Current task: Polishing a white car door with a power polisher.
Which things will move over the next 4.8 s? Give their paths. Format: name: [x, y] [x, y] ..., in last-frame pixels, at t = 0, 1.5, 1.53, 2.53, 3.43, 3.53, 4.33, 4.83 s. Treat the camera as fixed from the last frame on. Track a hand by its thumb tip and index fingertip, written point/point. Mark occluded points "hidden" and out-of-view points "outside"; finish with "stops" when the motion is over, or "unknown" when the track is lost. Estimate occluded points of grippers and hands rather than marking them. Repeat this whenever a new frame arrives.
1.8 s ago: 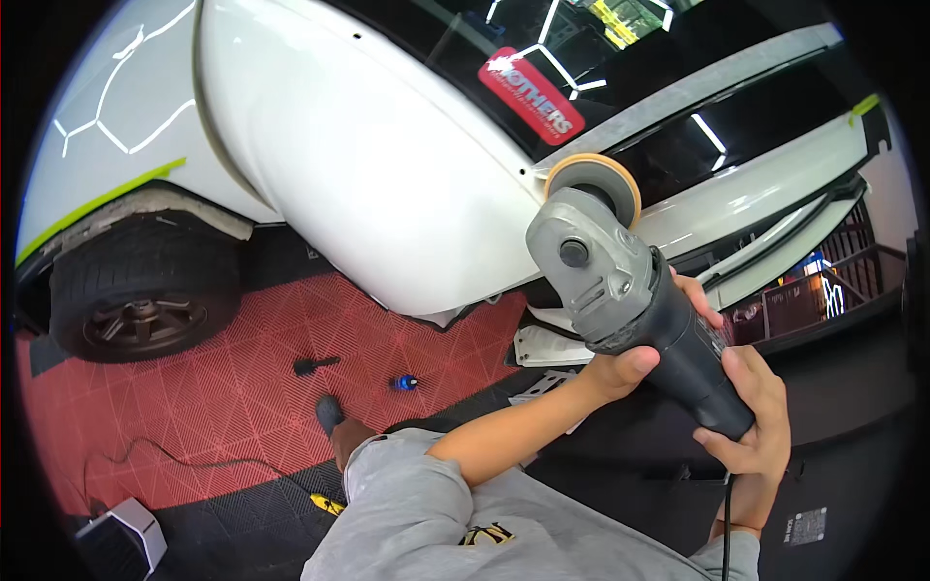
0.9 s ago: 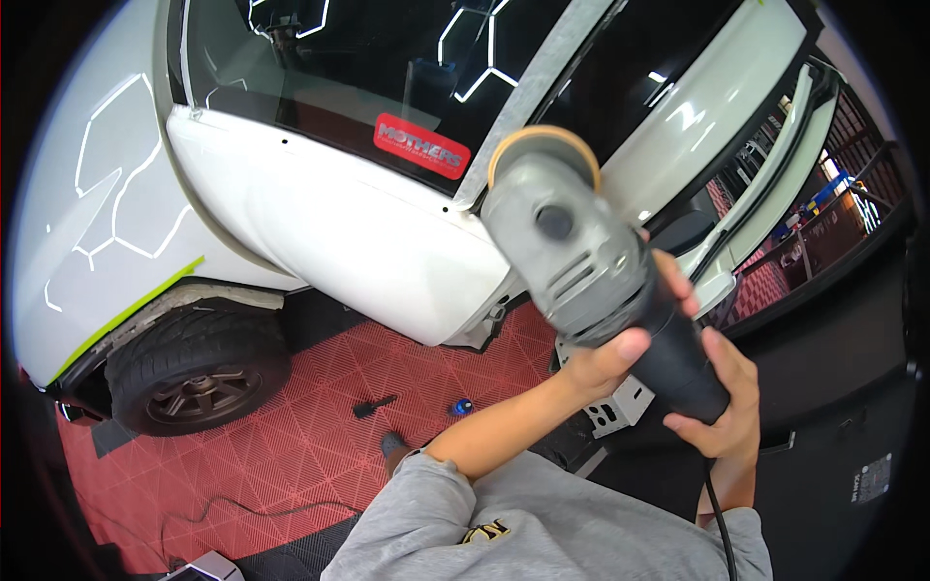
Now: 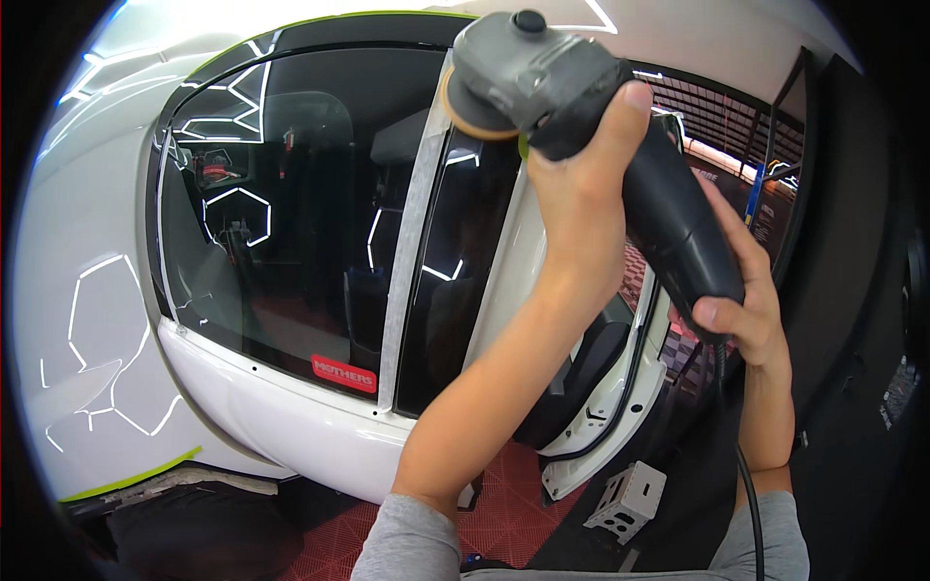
gray and black power polisher with orange pad: [618, 138] [620, 172] [616, 183] [498, 446] [482, 455] [479, 454] [488, 452] [508, 470]
left hand: [630, 96]/[627, 108] [651, 121]/[647, 130] [649, 138]/[645, 146] [509, 493]/[504, 392] [483, 498]/[487, 409] [476, 492]/[488, 407] [396, 473]/[433, 394] [400, 465]/[419, 407]
right hand: [704, 309]/[689, 178] [692, 327]/[686, 202] [686, 336]/[684, 210] [617, 511]/[592, 453] [609, 499]/[582, 464] [610, 503]/[582, 462] [579, 511]/[561, 442] [592, 506]/[569, 450]

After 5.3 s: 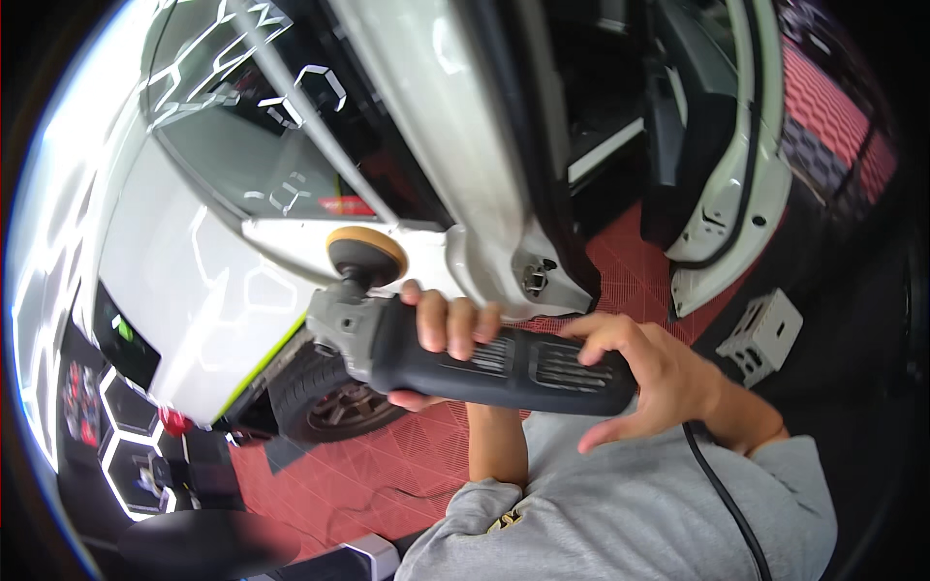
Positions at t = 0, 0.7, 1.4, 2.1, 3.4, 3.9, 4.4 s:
gray and black power polisher with orange pad: [443, 349] [466, 324] [587, 153] [539, 236] [582, 194] [541, 214] [549, 167]
left hand: [391, 410]/[398, 298] [459, 394]/[452, 277] [480, 360]/[498, 210] [487, 366]/[500, 200] [533, 349]/[537, 221] [508, 328]/[511, 220] [504, 308]/[518, 210]
right hand: [589, 441]/[576, 345] [594, 384]/[540, 350] [703, 348]/[730, 288] [653, 412]/[640, 315] [700, 406]/[683, 330] [668, 374]/[597, 307] [699, 369]/[673, 259]

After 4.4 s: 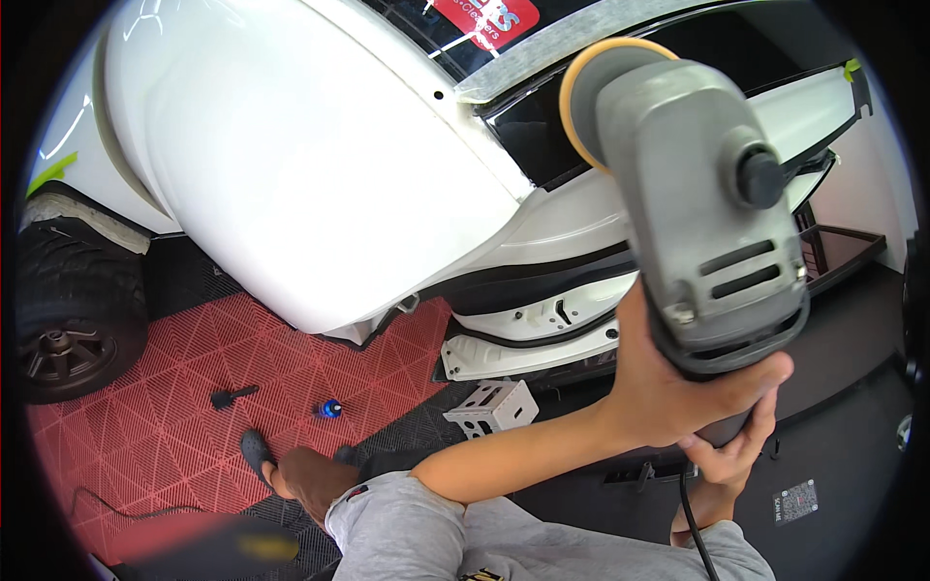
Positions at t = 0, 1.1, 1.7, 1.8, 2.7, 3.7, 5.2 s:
gray and black power polisher with orange pad: [709, 254] [722, 237] [720, 237] [758, 206] hidden [884, 174] [603, 294]
left hand: [768, 368]/[742, 287] [817, 315]/[767, 198] [815, 336]/[786, 192] [839, 314]/[812, 189] unknown
right hand: [671, 437]/[764, 363] [696, 388]/[791, 369] [709, 398]/[779, 376] [730, 385]/[807, 354] unknown

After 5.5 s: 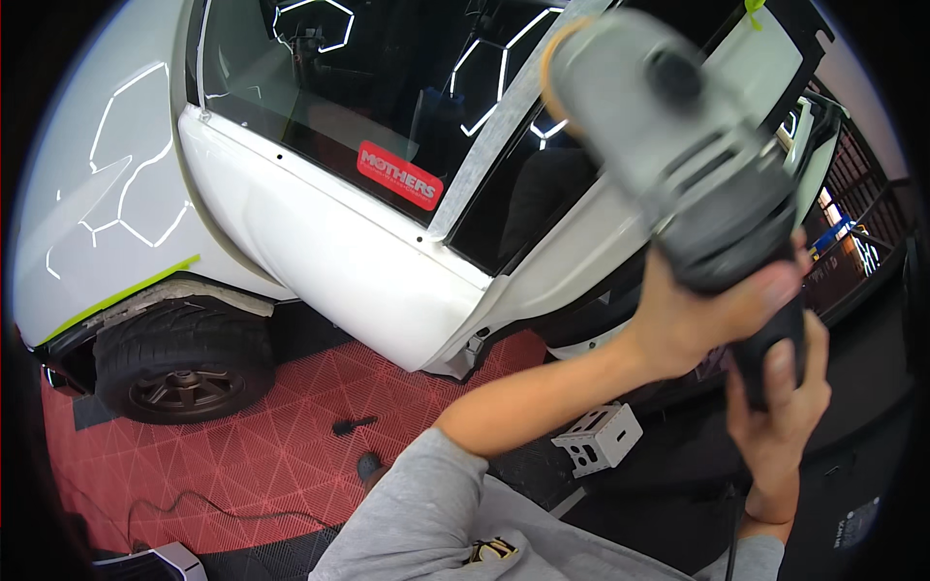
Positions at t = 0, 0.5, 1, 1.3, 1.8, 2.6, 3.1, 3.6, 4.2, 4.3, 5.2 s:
gray and black power polisher with orange pad: [705, 196] [642, 259] [569, 343] [526, 351] [637, 272] [837, 131] [860, 102] [785, 144] [630, 220] [614, 238] [521, 347]
left hand: [787, 285]/[776, 198] [711, 348]/[726, 207] [552, 440]/[628, 291] [480, 444]/[584, 305] [694, 352]/[693, 228] unknown
right hand: [748, 361]/[766, 340] [706, 408]/[730, 361] [640, 496]/[668, 375] [612, 513]/[631, 393] [661, 488]/[701, 354] [842, 363]/[818, 187] [903, 248]/[844, 119] [780, 385]/[784, 213] [663, 440]/[679, 293] [651, 444]/[661, 308] [601, 466]/[601, 383]

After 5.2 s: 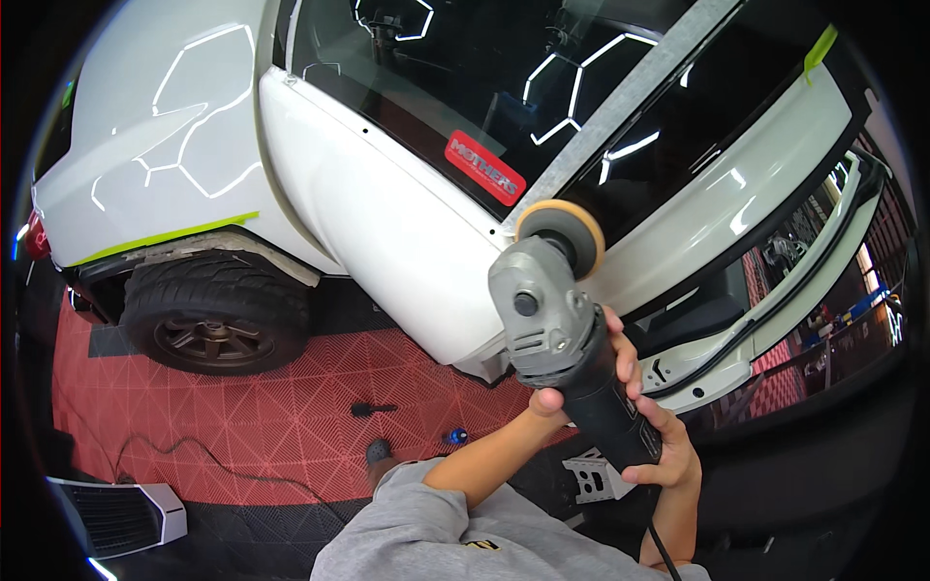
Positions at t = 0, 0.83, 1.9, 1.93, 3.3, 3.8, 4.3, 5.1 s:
gray and black power polisher with orange pad: [573, 349] [665, 339] [864, 210] [868, 206] [781, 206] [829, 175] [822, 166] [856, 116]
left hand: [537, 404]/[616, 317] [661, 415]/[718, 311] unknown
right hand: [621, 481]/[638, 397] [685, 491]/[714, 400] [851, 399]/[855, 254] [859, 392]/[859, 247] [763, 423]/[791, 277] [807, 393]/[801, 231] [805, 384]/[806, 210] [887, 290]/[852, 156]

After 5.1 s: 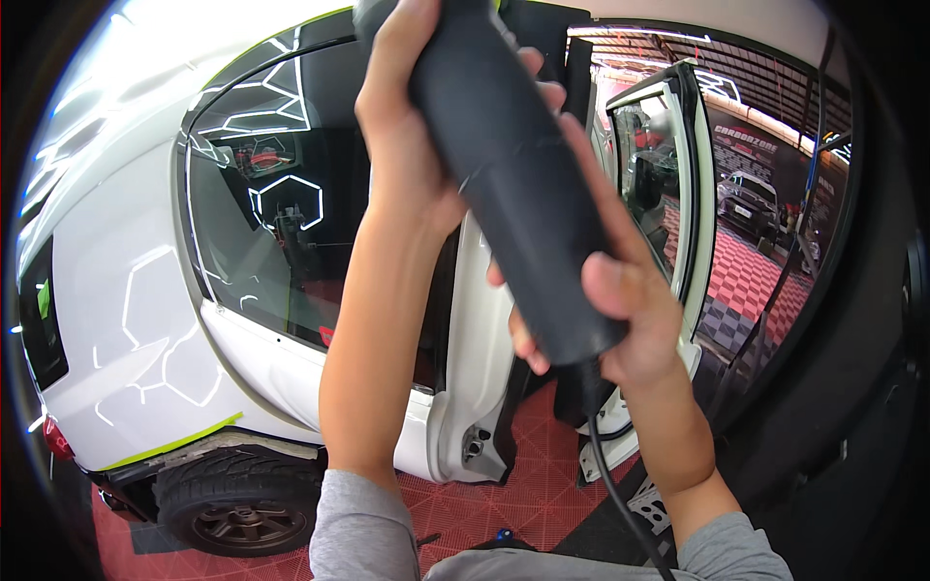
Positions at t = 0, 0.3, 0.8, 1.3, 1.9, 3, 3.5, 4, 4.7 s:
gray and black power polisher with orange pad: [487, 123] [469, 219] [459, 290] [511, 219] [496, 236] [506, 176] [476, 359] [467, 410] [468, 417]
left hand: outside/[506, 40] [354, 163]/[514, 143] [378, 318]/[493, 223] [518, 237]/[570, 191] [506, 272]/[573, 207] [490, 171]/[538, 198] [475, 417]/[520, 311] [460, 478]/[506, 377] [460, 479]/[504, 383]
right hand: [601, 252]/[562, 133] [561, 405]/[547, 249] [554, 459]/[568, 339] [599, 350]/[568, 284] [638, 327]/[555, 302] [658, 303]/[587, 221] [602, 427]/[520, 419] [570, 457]/[499, 458] [573, 462]/[501, 468]

